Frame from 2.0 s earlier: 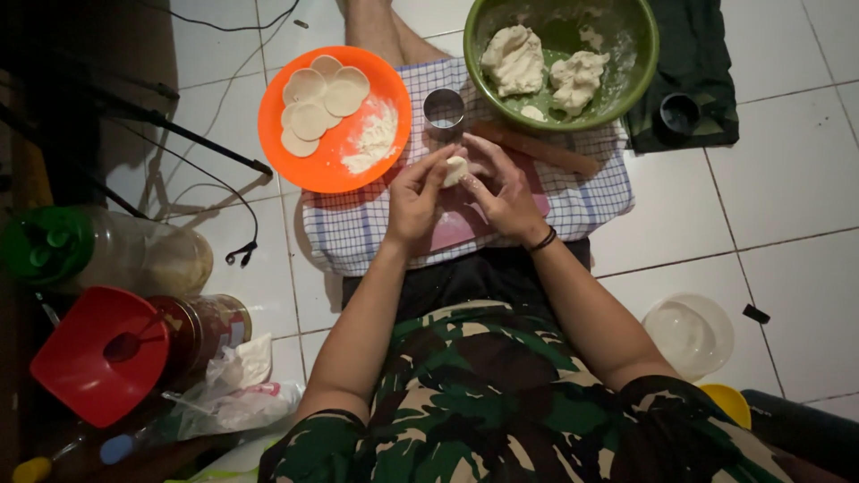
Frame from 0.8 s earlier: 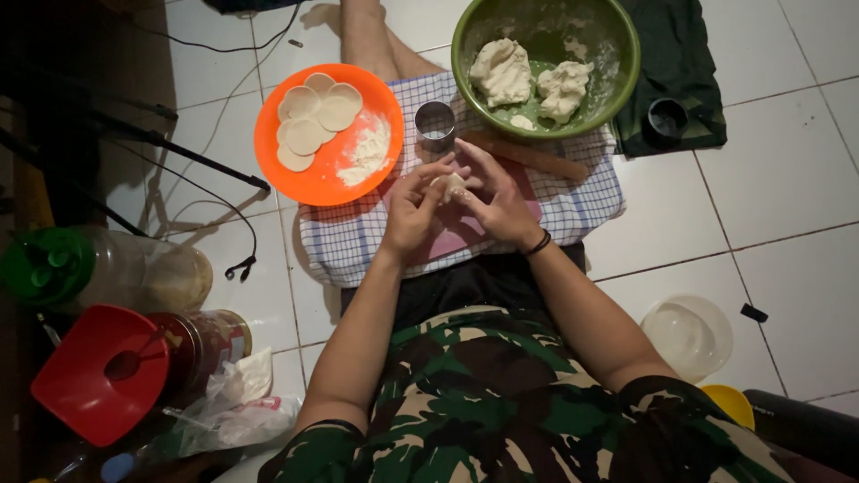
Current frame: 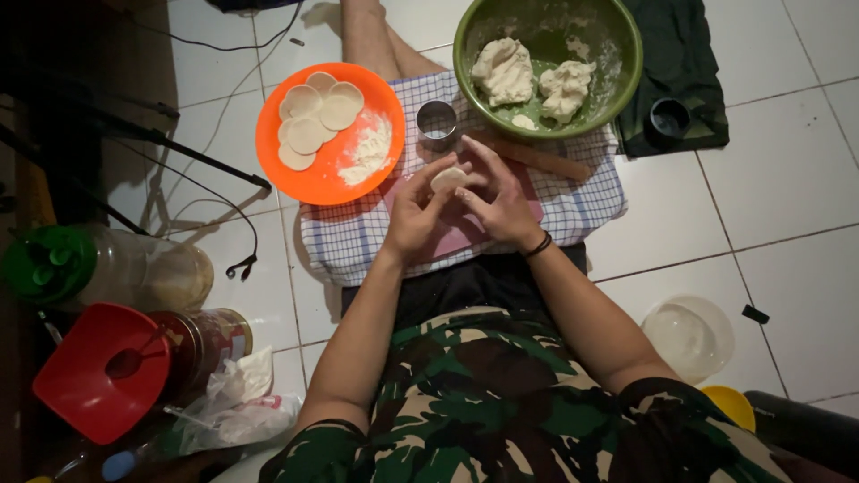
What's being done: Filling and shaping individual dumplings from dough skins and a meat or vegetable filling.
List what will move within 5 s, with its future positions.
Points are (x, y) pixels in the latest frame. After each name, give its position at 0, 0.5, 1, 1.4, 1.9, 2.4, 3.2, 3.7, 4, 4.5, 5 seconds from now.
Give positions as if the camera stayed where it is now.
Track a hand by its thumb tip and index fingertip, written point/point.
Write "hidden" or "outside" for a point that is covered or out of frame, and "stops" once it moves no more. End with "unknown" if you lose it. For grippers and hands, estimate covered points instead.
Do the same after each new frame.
left hand: (454, 187)/(453, 153) (447, 176)/(447, 152) (450, 175)/(450, 158) (455, 184)/(455, 157) (444, 173)/(452, 151) (445, 175)/(460, 179) (442, 174)/(458, 172) (437, 172)/(453, 165) (443, 175)/(457, 166) (450, 181)/(462, 178) (439, 175)/(456, 166)
right hand: (454, 194)/(462, 139) (444, 195)/(454, 142) (443, 202)/(446, 141) (449, 188)/(456, 138) (441, 203)/(449, 144) (445, 198)/(449, 145) (434, 214)/(440, 149) (445, 202)/(448, 149) (448, 197)/(457, 142) (442, 213)/(443, 150) (442, 201)/(448, 142)

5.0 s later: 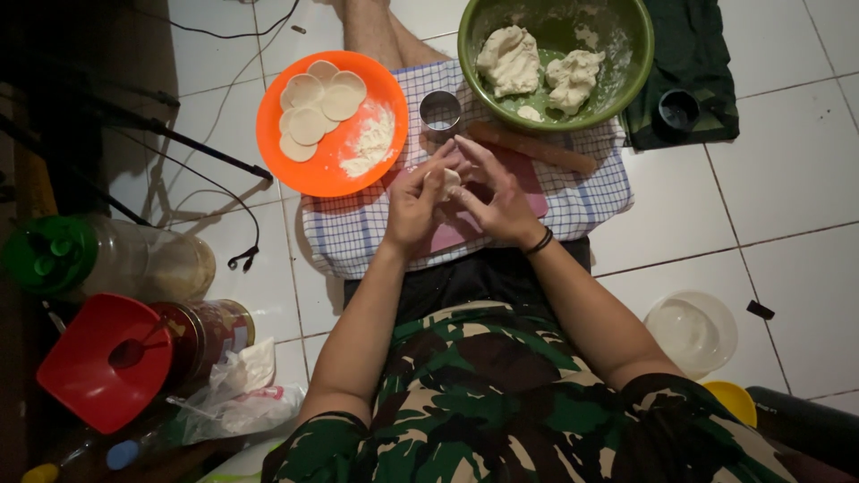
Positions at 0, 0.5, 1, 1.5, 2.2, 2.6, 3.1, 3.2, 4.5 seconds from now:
left hand: (443, 167)/(460, 158) (456, 172)/(459, 157) (461, 179)/(461, 161) (449, 168)/(458, 163) (458, 180)/(463, 166) (451, 171)/(457, 169) (456, 172)/(463, 166) (455, 171)/(464, 167) (447, 171)/(462, 166)
right hand: (445, 194)/(452, 134) (459, 185)/(468, 133) (467, 174)/(485, 120) (449, 191)/(460, 135) (463, 178)/(486, 123) (452, 192)/(467, 131) (452, 192)/(464, 133) (449, 201)/(459, 135) (443, 202)/(452, 139)

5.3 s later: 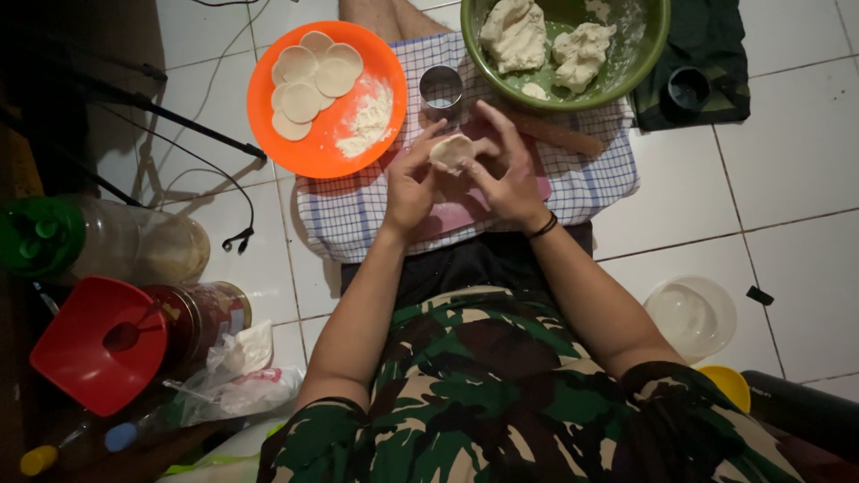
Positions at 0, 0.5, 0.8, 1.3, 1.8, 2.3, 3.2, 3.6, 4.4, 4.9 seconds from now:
right hand: (462, 160)/(482, 102) (456, 168)/(475, 107) (470, 159)/(488, 100) (464, 154)/(487, 100) (454, 168)/(472, 111) (449, 174)/(464, 111) (469, 159)/(487, 106) (460, 165)/(481, 107) (467, 157)/(482, 106) (463, 157)/(480, 102)

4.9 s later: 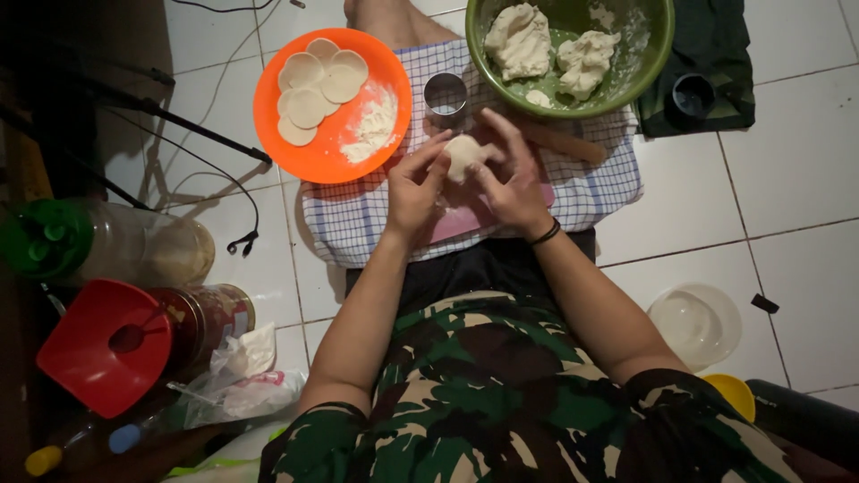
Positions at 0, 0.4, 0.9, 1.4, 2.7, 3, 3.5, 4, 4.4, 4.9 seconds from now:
small white dough disc: (462, 157) (461, 161) (453, 161) (456, 162) (448, 163) (454, 159) (447, 161) (445, 166) (449, 175) (442, 170)
left hand: (453, 157)/(457, 149) (450, 156)/(465, 154) (464, 164)/(469, 162) (475, 165)/(472, 168) (446, 162)/(441, 154) (443, 157)/(441, 149) (458, 166)/(447, 150) (448, 168)/(440, 141) (458, 171)/(465, 161) (447, 162)/(458, 154)
right hand: (468, 165)/(484, 111) (454, 178)/(471, 116) (471, 169)/(487, 115) (470, 174)/(483, 116) (457, 170)/(456, 163) (463, 162)/(459, 153) (458, 163)/(452, 143) (457, 179)/(457, 170) (457, 192)/(458, 191) (449, 192)/(448, 169)

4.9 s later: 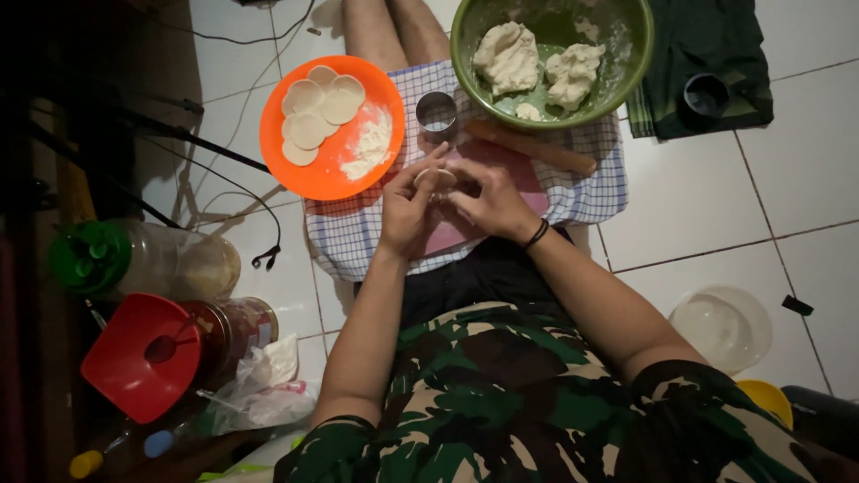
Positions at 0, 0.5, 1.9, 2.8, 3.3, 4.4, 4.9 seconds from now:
small white dough disc: (435, 178) (434, 171) (416, 165) (422, 169) stops
left hand: (438, 171)/(449, 163) (443, 172)/(437, 146) (411, 160)/(400, 133) (420, 165)/(404, 134) (423, 165)/(406, 134) (427, 167)/(420, 138) (428, 171)/(421, 142)
right hand: (443, 199)/(441, 177) (447, 178)/(448, 172) (472, 186)/(473, 197) (483, 185)/(492, 161) (490, 186)/(497, 179) (540, 68)/(535, 64) (590, 55)/(596, 36)

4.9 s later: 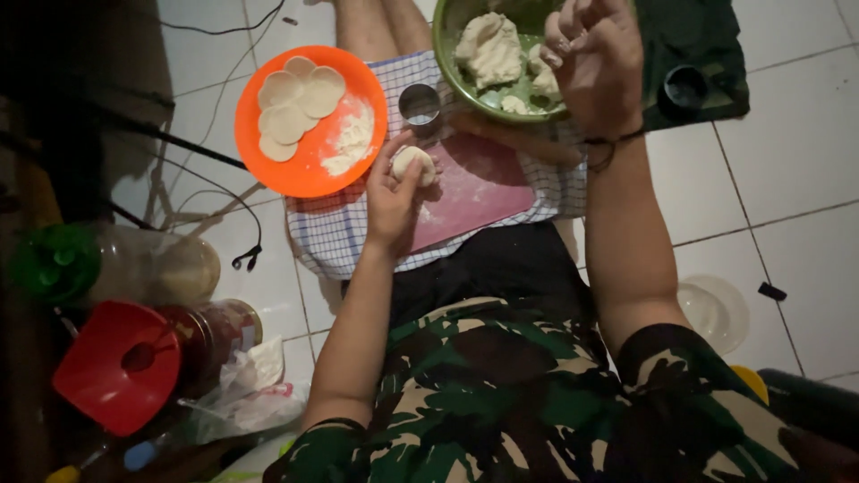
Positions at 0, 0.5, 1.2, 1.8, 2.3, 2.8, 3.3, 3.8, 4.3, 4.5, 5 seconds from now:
right hand: (581, 41)/(586, 21) (583, 33)/(597, 17) (585, 36)/(600, 23) (588, 27)/(603, 20) (583, 36)/(600, 19) (575, 42)/(596, 7) (577, 40)/(597, 15) (577, 41)/(598, 12) (577, 39)/(598, 21) (576, 47)/(597, 19) (568, 51)/(588, 18)

